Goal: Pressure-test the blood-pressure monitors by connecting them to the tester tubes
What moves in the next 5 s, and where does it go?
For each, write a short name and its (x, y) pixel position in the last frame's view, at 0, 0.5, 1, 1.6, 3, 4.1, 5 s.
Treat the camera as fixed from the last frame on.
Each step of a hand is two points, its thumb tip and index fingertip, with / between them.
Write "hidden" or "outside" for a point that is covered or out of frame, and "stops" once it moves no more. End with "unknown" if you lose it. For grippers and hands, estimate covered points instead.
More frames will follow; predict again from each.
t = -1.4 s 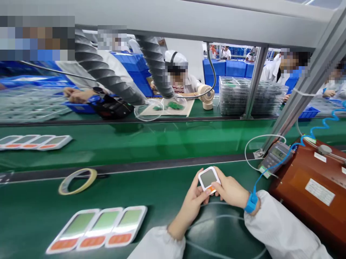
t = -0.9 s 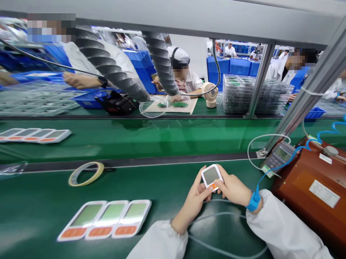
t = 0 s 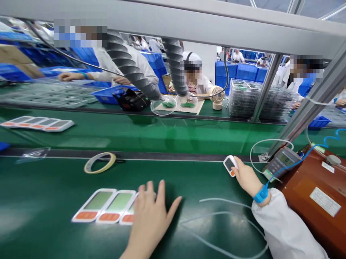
white blood-pressure monitor with orange buttons: (130, 209) (178, 193) (206, 191) (207, 192) (205, 186) (210, 181) (211, 182)
branching translucent air tubing: (224, 213) (215, 213) (229, 214) (228, 214) (224, 215) stops
left hand: (179, 196)/(166, 182) (182, 192)/(183, 182) (204, 182)/(211, 172) (206, 184)/(213, 173) (209, 182)/(210, 174) (213, 187)/(207, 169) (213, 188)/(210, 170)
right hand: (234, 168)/(234, 158) (207, 202)/(208, 203) (214, 186)/(213, 187) (214, 189)/(214, 193) (211, 198)/(211, 171) (218, 187)/(216, 168) (219, 187)/(216, 168)

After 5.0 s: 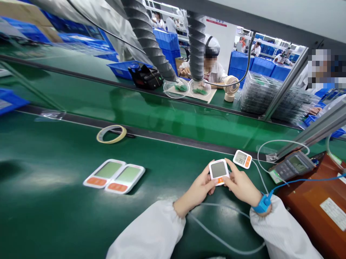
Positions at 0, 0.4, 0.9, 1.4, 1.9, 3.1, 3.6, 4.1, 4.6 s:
white blood-pressure monitor with orange buttons: (219, 172) (219, 172) (218, 171) (217, 169) (219, 164) stops
white blood-pressure monitor with orange buttons: (125, 178) (125, 178) (125, 178) (125, 178) (147, 184) (208, 195) (208, 193) (209, 192) (216, 186)
branching translucent air tubing: (227, 207) (227, 207) (227, 207) (227, 207) (249, 201) (253, 206) (253, 207) (253, 206) (255, 203)
left hand: (220, 178)/(217, 160) (221, 179)/(217, 160) (220, 179)/(218, 161) (199, 177)/(200, 162) (154, 188)/(152, 174) (205, 185)/(215, 174) (203, 185)/(213, 173) (207, 186)/(209, 171) (216, 195)/(211, 170)
right hand: (225, 178)/(223, 160) (224, 178)/(223, 159) (224, 179)/(223, 160) (222, 172)/(221, 157) (190, 206)/(192, 203) (214, 192)/(212, 198) (214, 192)/(212, 197) (217, 191)/(214, 191) (222, 192)/(220, 174)

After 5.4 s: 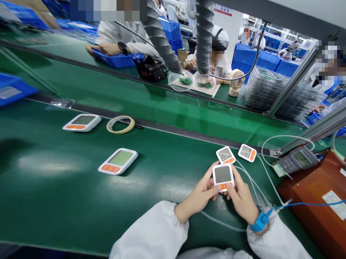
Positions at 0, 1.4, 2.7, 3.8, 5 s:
white blood-pressure monitor with orange buttons: (223, 177) (223, 177) (258, 171) (243, 178) (243, 178)
white blood-pressure monitor with orange buttons: (118, 161) (118, 161) (118, 161) (207, 186) (215, 192)
branching translucent air tubing: (259, 193) (259, 193) (259, 193) (267, 199) (263, 198)
left hand: (223, 185)/(219, 160) (223, 184)/(218, 161) (185, 170)/(183, 155) (206, 176)/(213, 168) (212, 181)/(221, 173)
right hand: (228, 184)/(228, 166) (228, 183)/(228, 165) (257, 179)/(261, 164) (226, 188)/(218, 187) (221, 191)/(218, 194)

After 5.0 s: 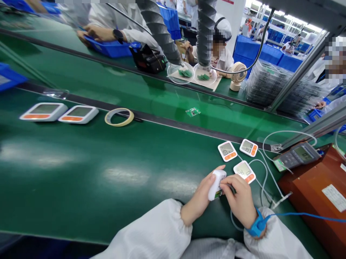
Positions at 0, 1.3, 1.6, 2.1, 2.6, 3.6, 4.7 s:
white blood-pressure monitor with orange buttons: (217, 185) (215, 183) (214, 182) (219, 172) stops
left hand: (215, 174)/(223, 167) (211, 171)/(220, 163) (212, 173)/(219, 165) (216, 172)/(218, 159) (219, 179)/(215, 158) stops
right hand: (223, 184)/(220, 187) (223, 182)/(220, 187) (221, 183)/(219, 189) (224, 179)/(228, 160) stops

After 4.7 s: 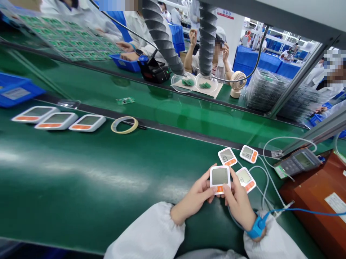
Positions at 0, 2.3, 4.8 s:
left hand: (220, 187)/(216, 164) (216, 145)/(214, 145) (216, 148)/(215, 147)
right hand: (225, 185)/(228, 167) outside unknown

